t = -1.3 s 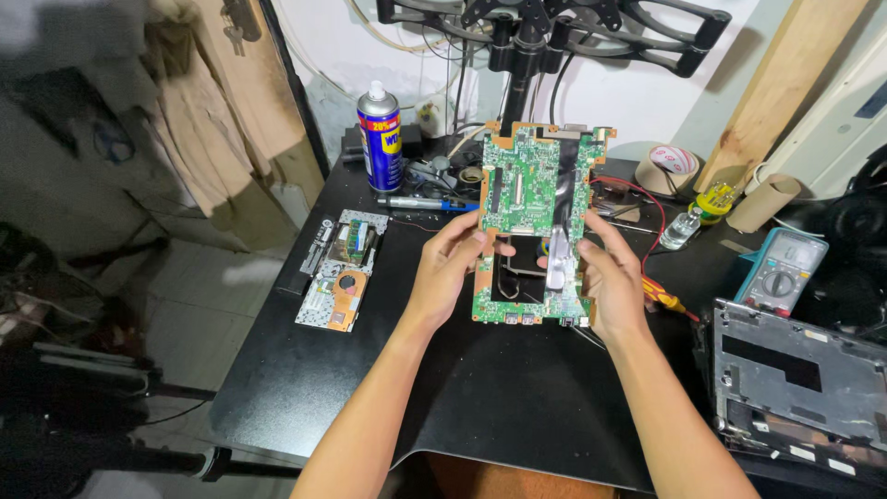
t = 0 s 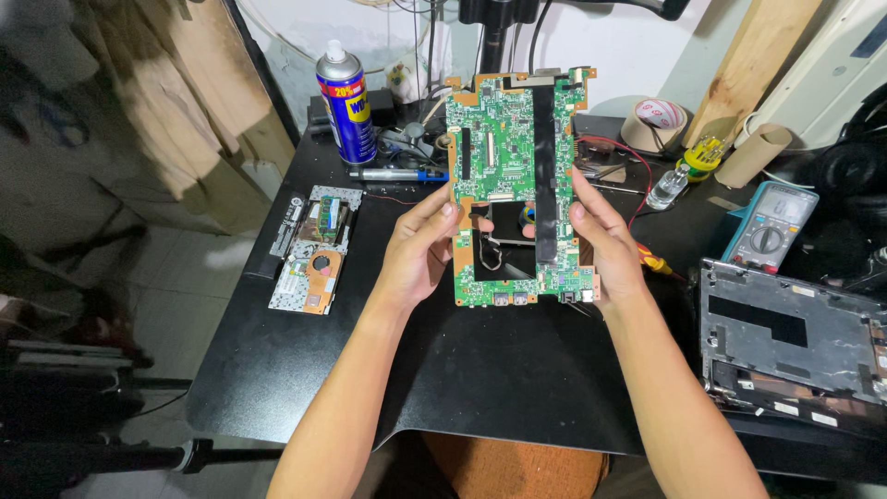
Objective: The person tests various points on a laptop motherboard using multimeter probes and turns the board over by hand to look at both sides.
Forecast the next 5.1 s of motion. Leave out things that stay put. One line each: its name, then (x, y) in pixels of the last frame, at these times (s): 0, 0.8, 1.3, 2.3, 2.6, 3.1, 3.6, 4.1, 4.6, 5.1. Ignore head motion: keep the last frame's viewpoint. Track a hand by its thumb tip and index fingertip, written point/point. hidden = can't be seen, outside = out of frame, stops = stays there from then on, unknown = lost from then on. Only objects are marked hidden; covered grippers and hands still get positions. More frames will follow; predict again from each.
green laptop motherboard: (523, 189) (525, 188) (525, 188) (568, 147) (570, 144) (564, 196) (528, 196) (557, 165) (563, 158) (564, 157)
left hand: (451, 205)/(472, 177) (454, 208)/(477, 182) (456, 209)/(479, 183) (499, 263)/(512, 212) (498, 260)/(510, 210) (473, 246)/(488, 211) (425, 192)/(438, 178) (465, 236)/(482, 200) (452, 225)/(471, 206) (448, 222)/(469, 206)
right hand: (573, 206)/(563, 166) (577, 204)/(567, 164) (577, 203)/(567, 165) (610, 186)/(609, 149) (612, 185)/(611, 148) (675, 177)/(633, 159) (617, 185)/(615, 177) (639, 180)/(633, 174) (655, 174)/(650, 169) (659, 174)/(654, 167)

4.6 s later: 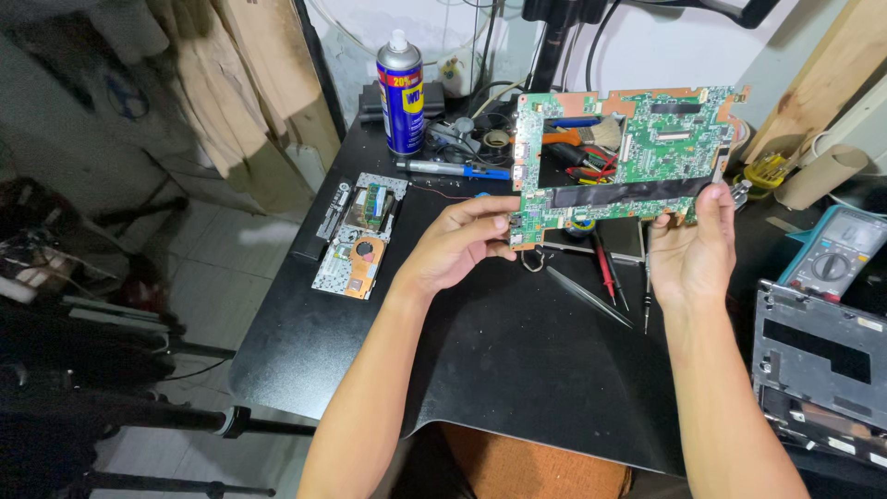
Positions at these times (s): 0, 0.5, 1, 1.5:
green laptop motherboard: (621, 164) (622, 162) (624, 149) (629, 235)
left hand: (500, 221)/(521, 204) (497, 219)/(518, 204) (488, 203)/(506, 184) (492, 198)/(505, 187)

